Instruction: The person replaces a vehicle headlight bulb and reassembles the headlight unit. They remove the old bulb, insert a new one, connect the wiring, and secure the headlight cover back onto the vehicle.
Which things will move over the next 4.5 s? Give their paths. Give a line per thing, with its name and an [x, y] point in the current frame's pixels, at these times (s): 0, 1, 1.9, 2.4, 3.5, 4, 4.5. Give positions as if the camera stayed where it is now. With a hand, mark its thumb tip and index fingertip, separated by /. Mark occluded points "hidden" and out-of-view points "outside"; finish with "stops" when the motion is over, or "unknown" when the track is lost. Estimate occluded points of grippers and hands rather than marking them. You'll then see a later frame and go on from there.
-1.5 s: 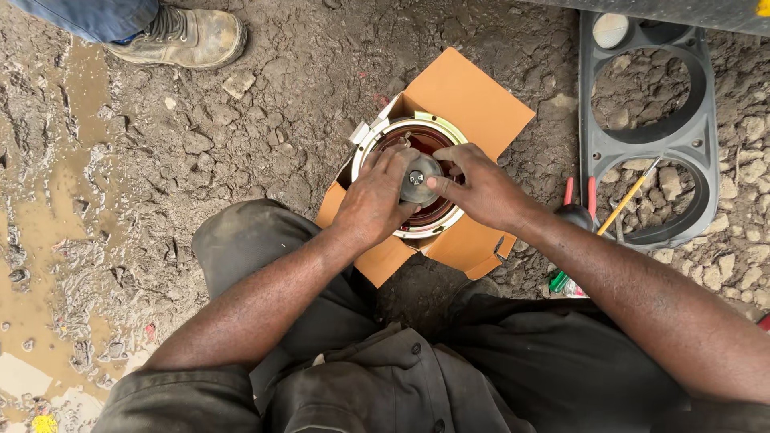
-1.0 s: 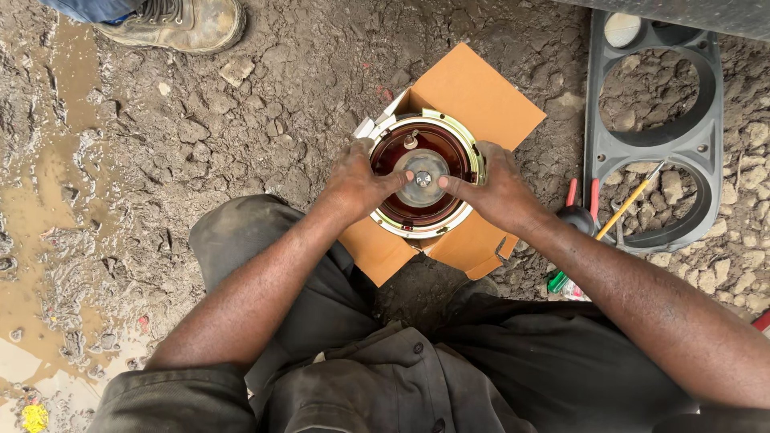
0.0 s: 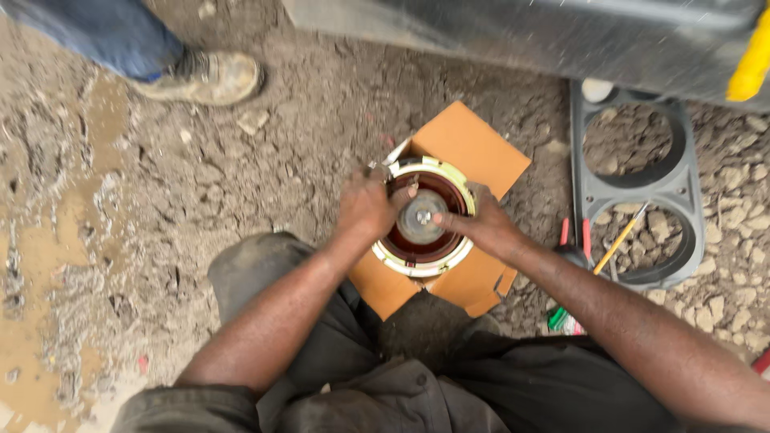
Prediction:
round headlight unit with red back and grey rubber boot: [422, 218] [420, 213] [415, 226] [416, 216] [429, 197] stops
small beige rubber grommet: [413, 184] hidden hidden hidden outside outside outside
left hand: [417, 194]/[387, 178] [412, 174]/[411, 174] [420, 192]/[400, 189] [416, 176]/[409, 172] outside outside outside
right hand: [435, 218]/[468, 185] [420, 232]/[465, 183] [417, 244]/[462, 198] [418, 231]/[464, 186] [428, 213]/[473, 166] [429, 210]/[473, 166] [432, 207]/[474, 166]

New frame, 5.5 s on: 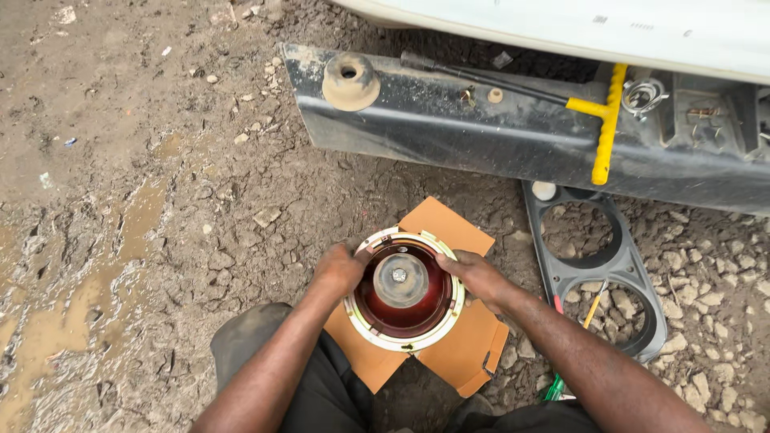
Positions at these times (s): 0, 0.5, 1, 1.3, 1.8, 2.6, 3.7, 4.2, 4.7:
round headlight unit with red back and grey rubber boot: [403, 289] [351, 142] outside outside outside outside outside outside outside
left hand: [368, 252]/[359, 249] [280, 192]/[271, 153] outside outside outside outside outside outside outside
right hand: [441, 262]/[436, 270] [431, 159]/[412, 144] outside outside outside outside outside outside outside

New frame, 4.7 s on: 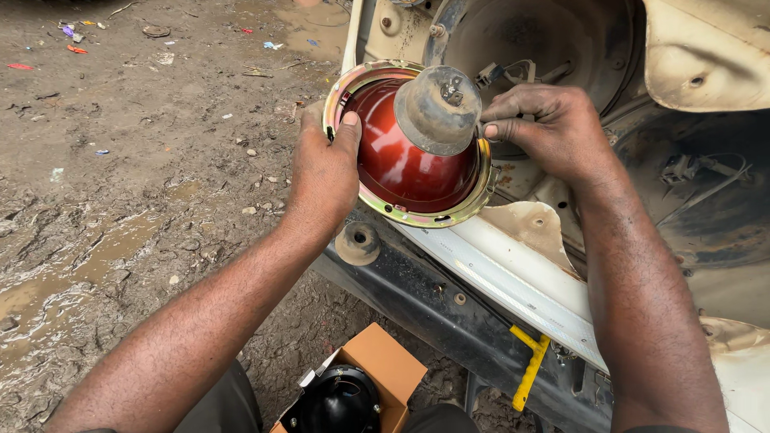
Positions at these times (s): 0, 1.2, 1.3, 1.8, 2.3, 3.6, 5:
left hand: [350, 117]/[342, 108] [351, 116]/[342, 108] [352, 120]/[343, 112] [359, 119]/[348, 102] [356, 122]/[348, 112] [352, 117]/[341, 111] [379, 132]/[337, 92]
right hand: [486, 131]/[485, 114] [487, 157]/[487, 125] [491, 154]/[487, 126] [508, 141]/[493, 119] [495, 126]/[497, 110] [483, 131]/[485, 116] [494, 66]/[500, 59]

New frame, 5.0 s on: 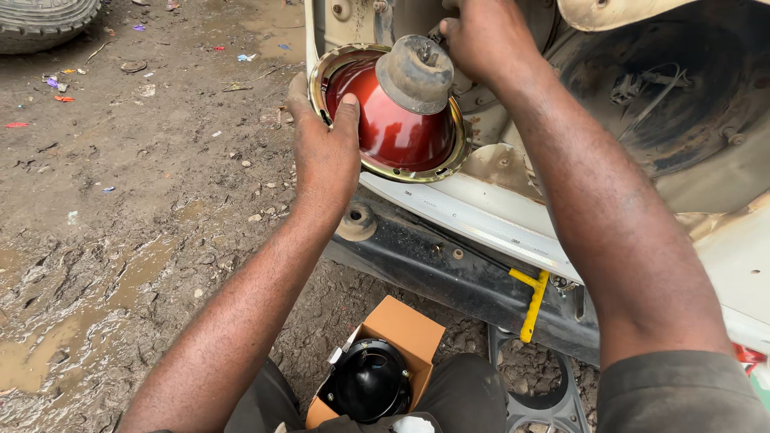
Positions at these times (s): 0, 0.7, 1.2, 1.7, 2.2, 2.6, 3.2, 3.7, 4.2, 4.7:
round headlight unit with red back and grey rubber boot: [390, 112] [406, 107] [469, 75] [458, 78] [458, 73] [471, 73] [473, 71] [473, 72] [476, 67] [487, 66]
headlight wiring connector plug: [439, 34] [479, 18] [503, 2] [505, 2] [491, 10] stops
left hand: [346, 105]/[301, 76] [406, 165]/[364, 84] [471, 124]/[439, 24] [445, 5]/[405, 47] [441, 18]/[416, 52] [449, 18]/[427, 57] [450, 11]/[430, 43] [453, 13]/[434, 44] [451, 4]/[438, 36] [460, 7]/[448, 39]
right hand: [443, 24]/[449, 16] [494, 3]/[484, 1] [496, 2]/outside [488, 1]/outside [471, 14]/[462, 6] [481, 7]/[466, 3] [478, 17]/[462, 8] [471, 14]/[463, 12] [480, 8]/[459, 1] [477, 11]/[457, 7]

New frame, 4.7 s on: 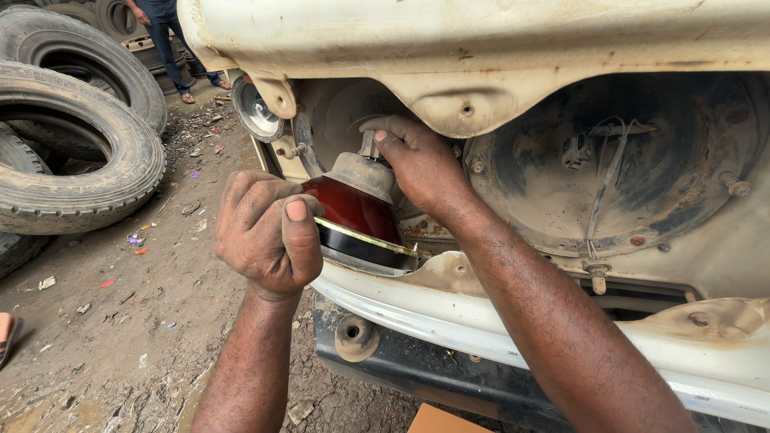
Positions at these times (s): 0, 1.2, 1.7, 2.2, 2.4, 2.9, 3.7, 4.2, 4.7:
round headlight unit with red back and grey rubber boot: [359, 221] [348, 221] [339, 221] [333, 225] [340, 230] [331, 208] [309, 203] stops
headlight wiring connector plug: [369, 144] [367, 142] [365, 144] [362, 145] [370, 152] [373, 156] [377, 162] [390, 163] [390, 163]
left hand: [296, 194]/[314, 207] [252, 249]/[270, 212] [251, 240]/[262, 202] [244, 242]/[260, 200] [250, 242]/[263, 202] [240, 207]/[228, 160] [234, 177]/[272, 160] [276, 180]/[277, 169] [263, 180]/[276, 172]
right hand: [380, 135]/[367, 131] [378, 135]/[363, 124] [368, 130]/[360, 134] [369, 145]/[363, 141] [371, 146]/[366, 136] [343, 153]/[359, 125] [394, 188]/[380, 167] [406, 230]/[401, 225] [404, 229]/[403, 225]

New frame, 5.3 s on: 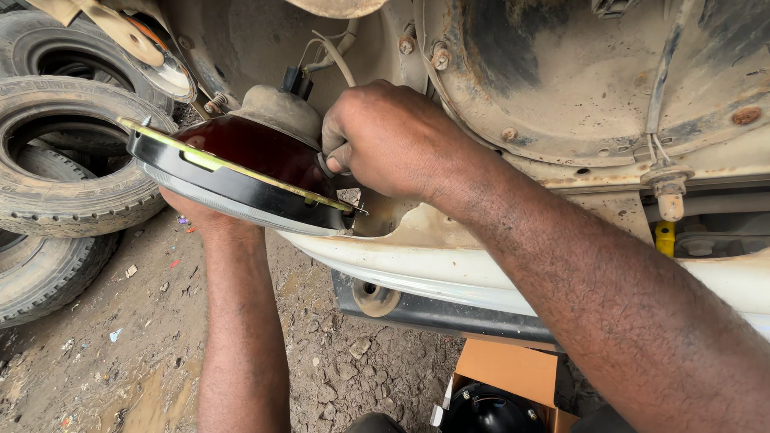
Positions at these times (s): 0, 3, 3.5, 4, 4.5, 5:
small beige rubber grommet: [463, 310] [463, 310] [463, 310] [463, 279] [464, 251] [516, 353]
red-handled pliers: hidden hidden hidden outside [597, 419] [613, 419]
right hand: [338, 165]/[338, 164] [624, 40]/[631, 23] [651, 172]/[654, 152] unknown

